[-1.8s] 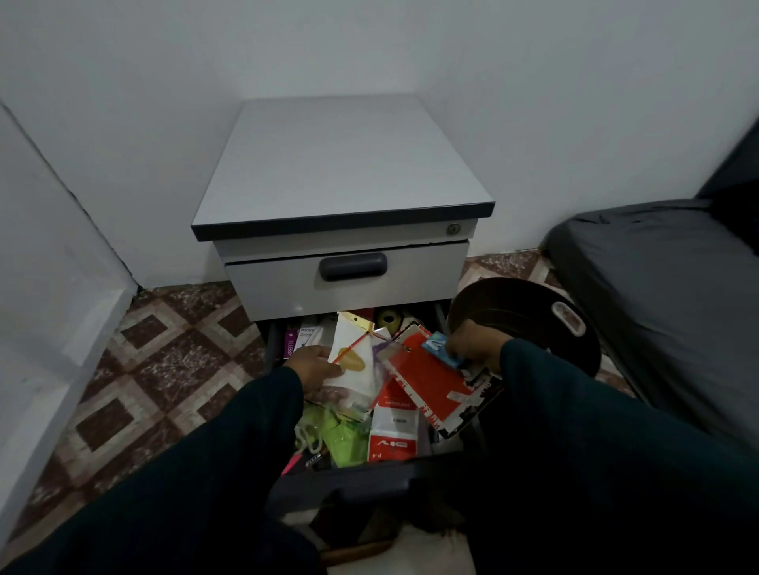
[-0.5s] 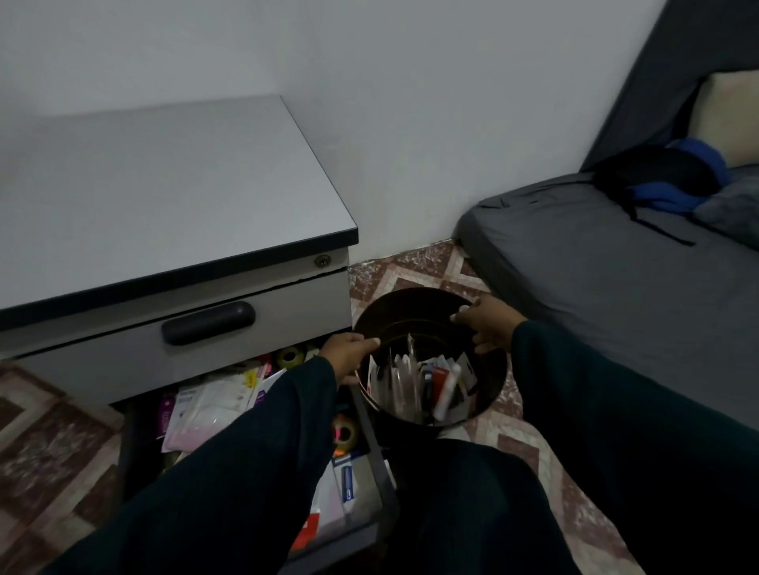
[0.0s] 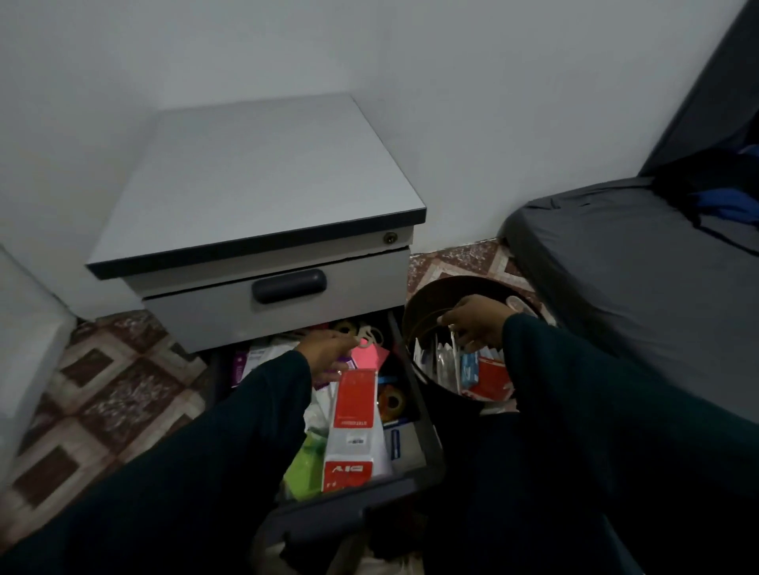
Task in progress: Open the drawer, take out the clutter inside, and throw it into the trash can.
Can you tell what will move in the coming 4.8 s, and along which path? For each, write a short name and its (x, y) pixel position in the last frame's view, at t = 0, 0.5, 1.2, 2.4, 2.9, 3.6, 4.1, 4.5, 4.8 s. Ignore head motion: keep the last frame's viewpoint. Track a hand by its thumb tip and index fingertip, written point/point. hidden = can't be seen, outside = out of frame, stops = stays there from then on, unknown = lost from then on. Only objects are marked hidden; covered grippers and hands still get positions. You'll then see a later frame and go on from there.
white and pink stapler package: (275, 353) (275, 353) (275, 353) (278, 388) (290, 401) (375, 365) (433, 340) (429, 350) (429, 350)
red and white DIY packaging bunch: (352, 429) (352, 429) (357, 421) (359, 400) (373, 384) (444, 355) (482, 340) (444, 356) (444, 356)
left hand: (358, 340)/(357, 343) (264, 408)/(254, 401) (286, 404)/(271, 378) (290, 413)/(243, 383) (287, 404)/(269, 394) (376, 364)/(367, 344) (443, 330)/(411, 308) (416, 334)/(388, 317) (369, 348)/(352, 334)
right hand: (439, 321)/(446, 322) (361, 402)/(372, 402) (357, 437)/(378, 393) (356, 413)/(363, 396) (368, 391)/(365, 373) (445, 357)/(446, 351) (489, 331)/(495, 331) (478, 326)/(482, 326) (436, 334)/(438, 334)

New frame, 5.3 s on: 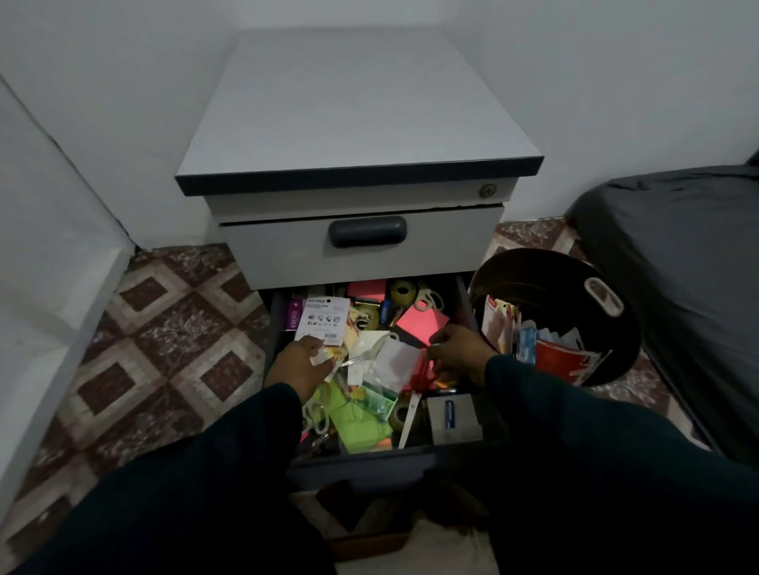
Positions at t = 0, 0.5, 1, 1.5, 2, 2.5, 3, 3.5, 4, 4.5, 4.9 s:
white and yellow backing cards: (323, 321) (323, 321) (332, 338) (339, 350) (341, 356) (347, 362) (343, 349) (390, 334) (494, 313) (499, 324) (499, 324)
clear and green plastic packaging: (389, 379) (389, 379) (406, 388) (410, 385) (405, 388) (410, 388) (418, 376) (471, 352) (553, 301) (547, 341) (547, 341)
left hand: (334, 361)/(321, 344) (343, 371)/(328, 325) (337, 388)/(333, 353) (334, 363)/(310, 344) (331, 378)/(316, 347) (336, 376)/(326, 365) (332, 360)/(330, 352) (383, 348)/(383, 335) (502, 322)/(496, 309) (471, 314)/(457, 300) (388, 340)/(372, 323)
right hand: (427, 357)/(430, 349) (387, 418)/(360, 385) (408, 388)/(410, 383) (413, 376)/(438, 340) (414, 378)/(435, 339) (422, 382)/(433, 355) (430, 371)/(437, 351) (474, 334)/(482, 316) (573, 299)/(592, 284) (555, 302)/(569, 288) (467, 329)/(473, 318)

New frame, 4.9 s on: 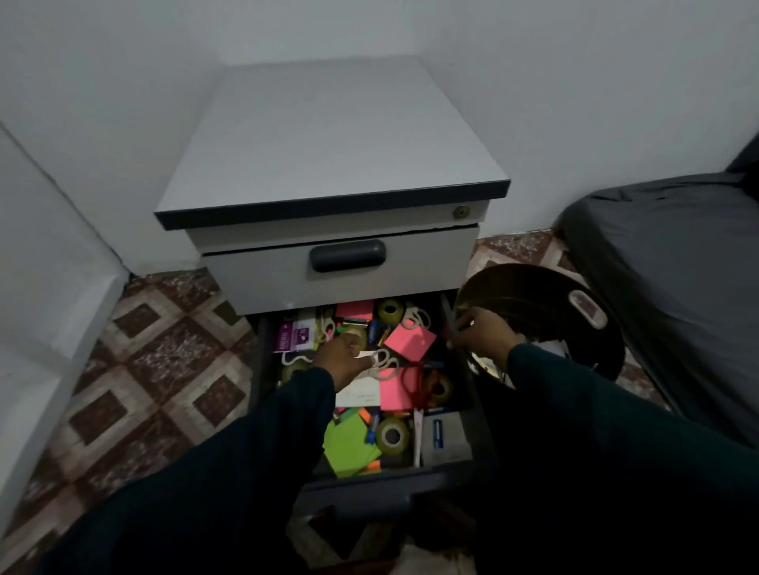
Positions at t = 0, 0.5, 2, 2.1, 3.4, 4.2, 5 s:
purple and white packet with cord: (295, 333) (296, 331) (358, 359) (360, 358) (396, 378) (370, 405) (368, 411)
clear plastic wrapper with yellow label: hidden (307, 417) (307, 417) (307, 417) (321, 405) (322, 394) (321, 391)
left hand: (372, 361)/(358, 344) (321, 376)/(307, 331) (322, 381)/(322, 355) (320, 380)/(326, 362) (329, 421)/(298, 373) (318, 397)/(312, 380) (320, 399)/(316, 380)
right hand: (450, 348)/(455, 336) (417, 395)/(416, 369) (410, 412)/(412, 386) (410, 408)/(411, 382) (412, 379)/(413, 384) (384, 411)/(384, 407) (381, 406)/(375, 401)

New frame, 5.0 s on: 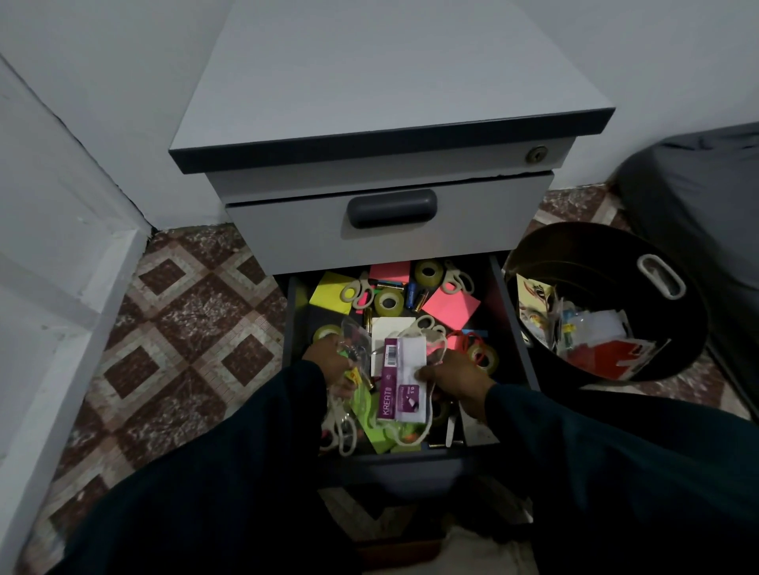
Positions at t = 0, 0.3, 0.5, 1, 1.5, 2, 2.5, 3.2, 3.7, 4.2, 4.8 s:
purple and white packet with cord: (403, 379) (422, 367) (440, 356) (549, 309) (598, 328) stops
clear plastic wrapper with yellow label: (355, 358) (360, 352) (376, 343) (485, 300) (562, 319) stops
grey-handled scissors: (338, 428) (338, 428) (338, 428) (338, 428) (338, 428) (338, 428) (338, 428) (340, 427) (365, 413) (373, 422) (373, 422)
blue battery: (482, 409) (482, 409) (482, 409) (482, 409) (482, 409) (482, 409) (481, 411) (467, 429) (467, 415) (466, 401) (466, 401)
left hand: (355, 368)/(350, 347) (352, 352)/(355, 339) (374, 342)/(373, 328) (496, 295)/(498, 278) (525, 279)/(510, 265) (395, 348)/(389, 323) (343, 406)/(356, 407) (333, 388)/(344, 373) (331, 382)/(343, 373) (379, 377)/(392, 358) (543, 335)/(553, 313)
right hand: (422, 377)/(415, 372) (438, 369)/(433, 362) (463, 355)/(457, 352) (591, 303)/(583, 302) (618, 292)/(618, 300) (492, 323)/(496, 329) (481, 404)/(480, 399) (475, 435)/(459, 433) (475, 410)/(451, 397) (510, 355)/(489, 339) (639, 347)/(617, 326)

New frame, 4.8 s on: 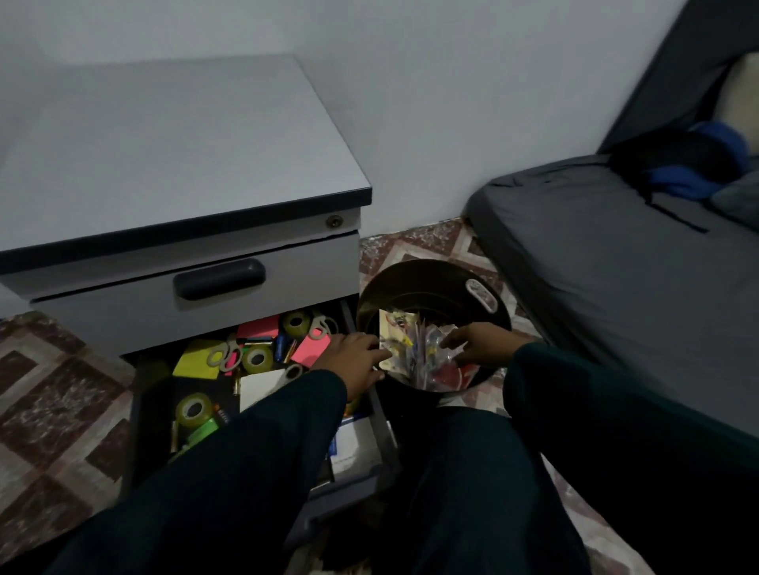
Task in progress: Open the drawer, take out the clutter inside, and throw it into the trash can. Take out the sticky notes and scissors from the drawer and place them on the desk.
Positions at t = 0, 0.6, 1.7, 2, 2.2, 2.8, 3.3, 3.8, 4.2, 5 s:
dark round trash can: (434, 328) (432, 326) (455, 272) (442, 285) stops
white sticky note pad: (261, 388) (261, 388) (261, 388) (261, 388) (261, 388) (261, 388) (261, 388) (261, 388) (262, 402) (233, 414)
left hand: (381, 366)/(391, 344) (387, 366)/(389, 370) (410, 298)/(416, 294) (365, 321)/(370, 314) (305, 347)/(311, 333) (214, 449)/(220, 427) (252, 431)/(248, 414) (265, 411)/(231, 400) (270, 417)/(235, 413) (218, 420)/(219, 400)
right hand: (453, 362)/(441, 345) (459, 380)/(445, 383) (480, 302)/(468, 298) (439, 305)/(427, 303) (393, 317)/(381, 314) (325, 413)/(319, 402) (344, 432)/(337, 413) (341, 436)/(336, 416) (335, 441)/(335, 426) (341, 425)/(322, 409)

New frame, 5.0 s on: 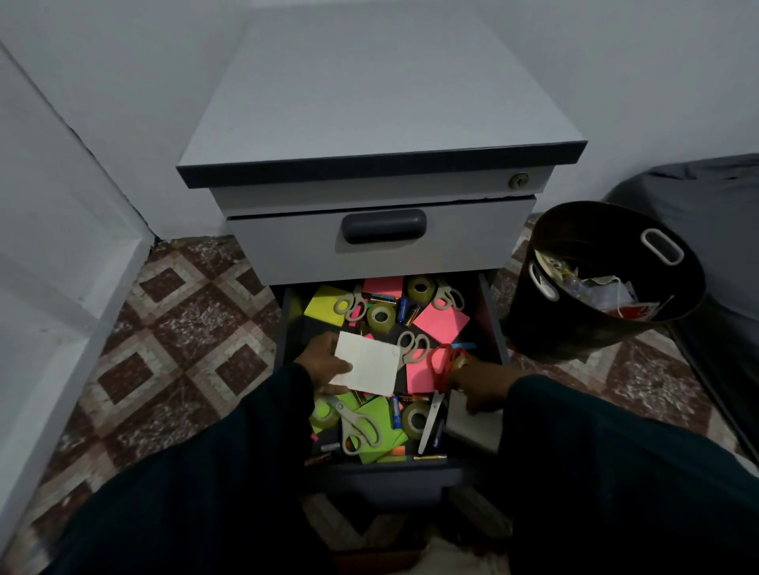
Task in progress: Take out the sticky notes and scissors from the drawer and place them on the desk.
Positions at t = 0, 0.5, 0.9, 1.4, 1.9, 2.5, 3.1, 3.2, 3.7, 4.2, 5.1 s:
white sticky note pad: (365, 363) (364, 400) (361, 394) (359, 285) (361, 152) (388, 106) (412, 57) (415, 54) (420, 50) (422, 17) (422, 27)
white sticky note pad: (473, 421) (454, 379) (450, 362) (460, 261) (458, 139) (462, 82) (480, 48) (481, 45) (479, 35) (483, 17) (490, 22)
left hand: (350, 365)/(351, 346) (347, 401)/(354, 375) (348, 380)/(351, 367) (334, 268)/(333, 252) (326, 129)/(332, 119) (391, 132)/(394, 113) (401, 79)/(417, 71) (401, 74)/(421, 67) (405, 70)/(425, 61) (406, 70)/(426, 31) (346, 253)/(354, 209)
right hand: (467, 401)/(443, 380) (475, 366)/(467, 352) (480, 358)/(475, 344) (500, 254)/(497, 239) (511, 130)/(498, 120) (490, 102)/(470, 103) (490, 81)/(474, 82) (491, 79)/(476, 78) (485, 69)/(476, 62) (501, 73)/(500, 23) (481, 240)/(469, 233)

